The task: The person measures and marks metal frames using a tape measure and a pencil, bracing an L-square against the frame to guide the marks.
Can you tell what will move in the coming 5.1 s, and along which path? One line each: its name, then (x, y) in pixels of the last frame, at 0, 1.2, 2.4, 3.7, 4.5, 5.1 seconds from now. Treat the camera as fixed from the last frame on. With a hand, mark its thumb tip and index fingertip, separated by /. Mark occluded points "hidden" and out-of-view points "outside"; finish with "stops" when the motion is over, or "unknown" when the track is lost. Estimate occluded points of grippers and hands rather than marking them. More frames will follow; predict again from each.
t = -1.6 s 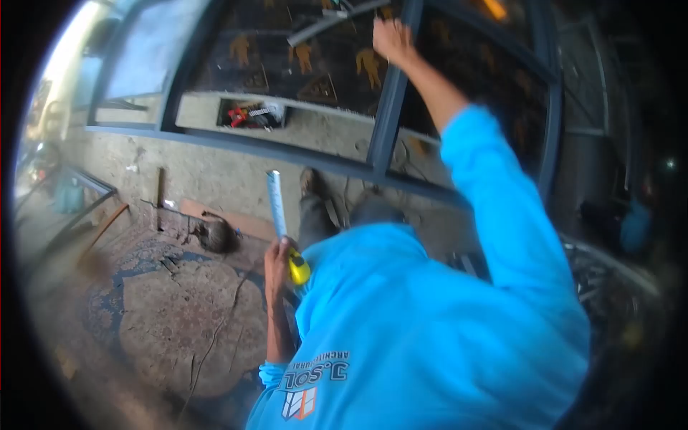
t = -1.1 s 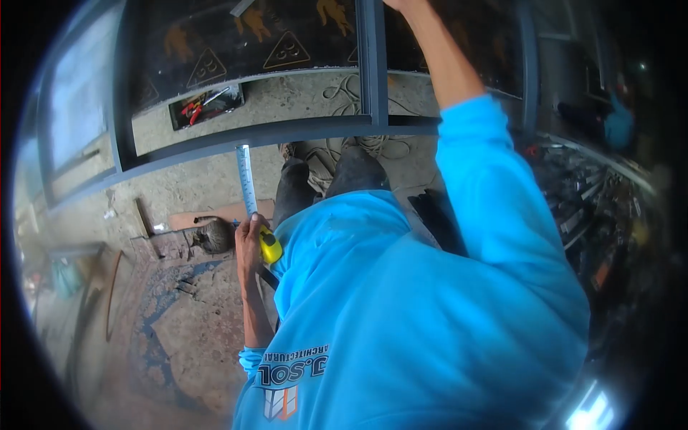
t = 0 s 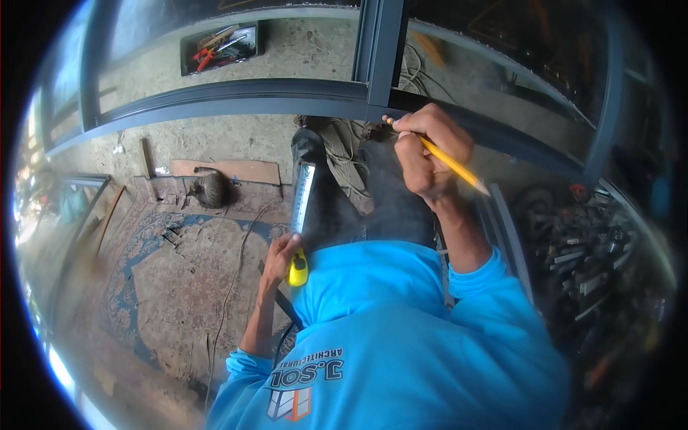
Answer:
yellow tape measure: (298, 269) (288, 235) (271, 165) (268, 166) (275, 187) (243, 179)
yellow pencil: (439, 155) (436, 161) (435, 156) (421, 145) (511, 219) (574, 158)
left hand: (297, 235)/(303, 248) (269, 203)/(288, 208) (233, 111)/(273, 102) (232, 110)/(274, 103) (294, 116)/(299, 107) (281, 116)/(296, 105)
right hand: (408, 132)/(408, 133) (415, 140)/(410, 129) (410, 139)/(401, 129) (395, 125)/(385, 119) (484, 164)/(492, 136) (573, 159)/(570, 148)

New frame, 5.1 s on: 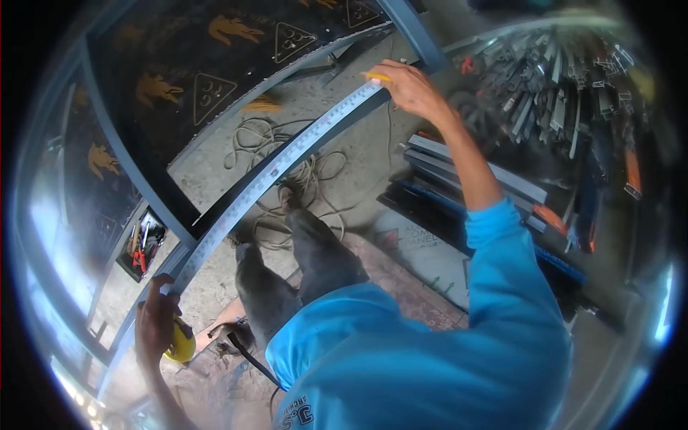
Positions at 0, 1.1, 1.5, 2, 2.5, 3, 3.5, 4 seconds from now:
yellow tape measure: (179, 341) (171, 327) (174, 325) (171, 320) (173, 314) stops
yellow pencil: (377, 76) (421, 52) (420, 58) (428, 50) (339, 99) (334, 95) (338, 91) (388, 83)
left hand: (167, 297)/(168, 284) (156, 286)/(158, 270) (164, 278)/(167, 264) (171, 268)/(171, 255) (161, 266)/(162, 259) (170, 269)/(170, 258) (168, 267)/(169, 252) (174, 261)/(176, 246)
right hand: (375, 80)/(367, 74) (411, 60)/(406, 55) (413, 66)/(412, 65) (422, 64)/(420, 48) (342, 111)/(348, 106) (336, 106)/(353, 104) (342, 101)/(355, 100) (378, 82)/(371, 66)

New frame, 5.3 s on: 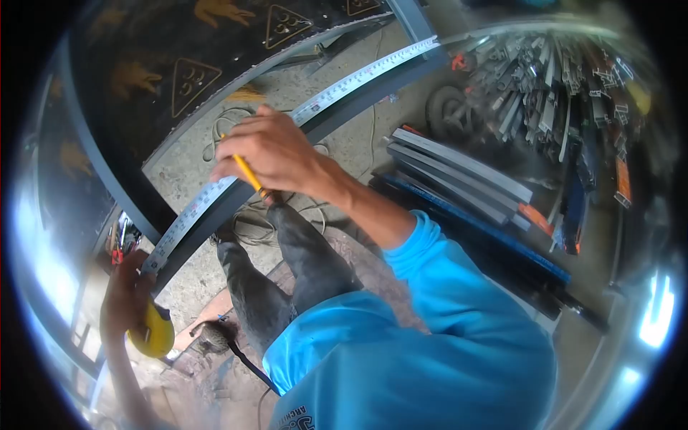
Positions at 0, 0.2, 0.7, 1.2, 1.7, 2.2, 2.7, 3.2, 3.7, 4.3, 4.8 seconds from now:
yellow tape measure: (153, 330) (152, 331) (152, 330) (152, 333) (151, 330) (159, 328) (153, 331) (162, 329) (157, 326) (165, 323) (170, 320)
yellow pencil: (246, 171) (253, 177) (254, 173) (254, 173) (264, 163) (210, 248) (225, 188) (229, 200) (228, 196) (218, 245) (215, 251)
left hand: (144, 277)/(141, 258) (146, 279)/(141, 259) (148, 276)/(146, 258) (148, 281)/(146, 264) (150, 273)/(147, 255) (154, 273)/(158, 254) (149, 277)/(152, 268) (151, 269)/(153, 255) (153, 269)/(155, 262) (157, 265)/(160, 250) (160, 265)/(163, 248)
right hand: (218, 181)/(227, 167) (227, 187)/(234, 175) (227, 183)/(236, 169) (226, 183)/(236, 168) (230, 171)/(234, 150) (187, 260)/(185, 249) (202, 203)/(213, 183) (203, 211)/(217, 192) (205, 210)/(214, 186) (199, 253)/(194, 249) (196, 253)/(188, 252)

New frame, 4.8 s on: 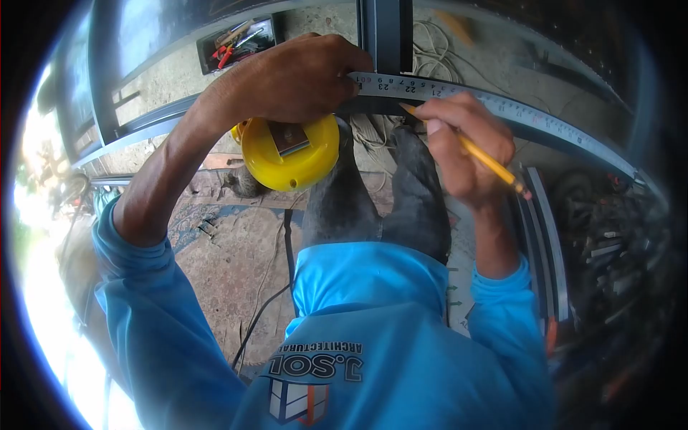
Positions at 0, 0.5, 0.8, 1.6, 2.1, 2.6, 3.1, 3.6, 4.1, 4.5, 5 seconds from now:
yellow tape measure: (289, 148) (286, 145) (288, 146) (280, 148) (277, 146) (264, 127) (148, 71) (164, 6) (152, 12) stops
yellow pencil: (468, 147) (460, 144) (461, 145) (447, 146) (459, 138) (525, 224) (545, 207) (580, 160) hidden hidden outside
left hand: (348, 88)/(359, 76) (349, 85)/(356, 73) (349, 83)/(357, 73) (336, 83)/(348, 72) (329, 80)/(344, 69) (361, 69)/(362, 55) (177, 15)/outside outside (357, 65)/(355, 65) (368, 68)/(380, 61) (367, 72)/(368, 70)
right hand: (438, 125)/(428, 114) (425, 122)/(420, 105) (428, 122)/(422, 105) (412, 124)/(406, 113) (421, 119)/(408, 117) (539, 203)/(523, 179) (528, 185)/(517, 173) (573, 142)/(574, 139) unknown

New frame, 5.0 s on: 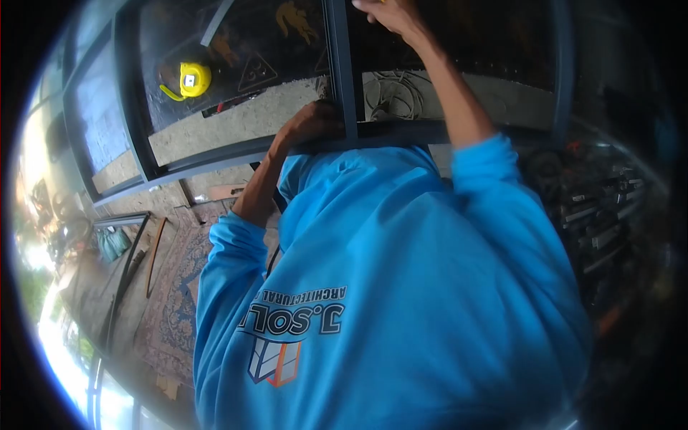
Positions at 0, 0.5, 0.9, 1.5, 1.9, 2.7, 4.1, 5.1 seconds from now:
yellow pencil: (351, 22) (366, 90) (374, 95) (369, 91) (441, 80) (366, 148) (379, 196) (377, 171)
metal combination square: (218, 19) (218, 19) (218, 19) (218, 19) (218, 19) (245, 10) (349, 157) (350, 158)
left hand: (341, 125)/(341, 121) (328, 116)/(320, 103) (329, 123)/(332, 118) (337, 121)/(334, 116) (282, 107)/(279, 104) (251, 8)/(246, 1) (326, 164)/(355, 146) (325, 160)/(354, 146)
right hand: (366, 8)/(371, 10) (358, 116)/(361, 111) (371, 113)/(369, 111) (364, 120)/(366, 111) (422, 94)/(415, 95) (343, 144)/(346, 134) (361, 202)/(362, 197) (371, 167)/(371, 157)

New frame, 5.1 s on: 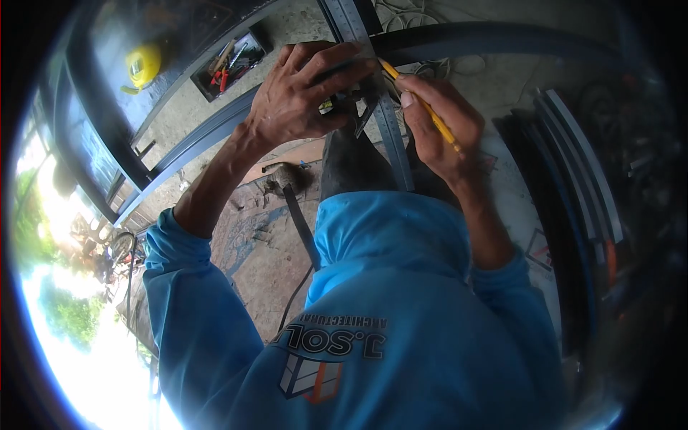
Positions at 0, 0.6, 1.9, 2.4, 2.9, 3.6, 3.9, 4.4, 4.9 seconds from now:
yellow pencil: (421, 104) (426, 151) (429, 122) (394, 118) (392, 115) (449, 175) (398, 159) (349, 159) hidden
metal combination square: (373, 95) (370, 93) (354, 96) (355, 98) (356, 97) (357, 101) (351, 108) (232, 171) outside
left hand: (335, 106)/(371, 71) (338, 109)/(370, 69) (324, 120)/(352, 77) (323, 117)/(352, 77) (325, 120)/(353, 77) (322, 114)/(353, 75) (321, 118)/(346, 79) (280, 197)/(242, 188) (151, 222)/(151, 214)
right hand: (409, 99)/(404, 80) (394, 137)/(386, 138) (413, 121)/(419, 98) (384, 117)/(375, 93) (384, 115)/(373, 95) (432, 177)/(435, 173) (372, 159)/(369, 163) (329, 179)/(338, 178) outside

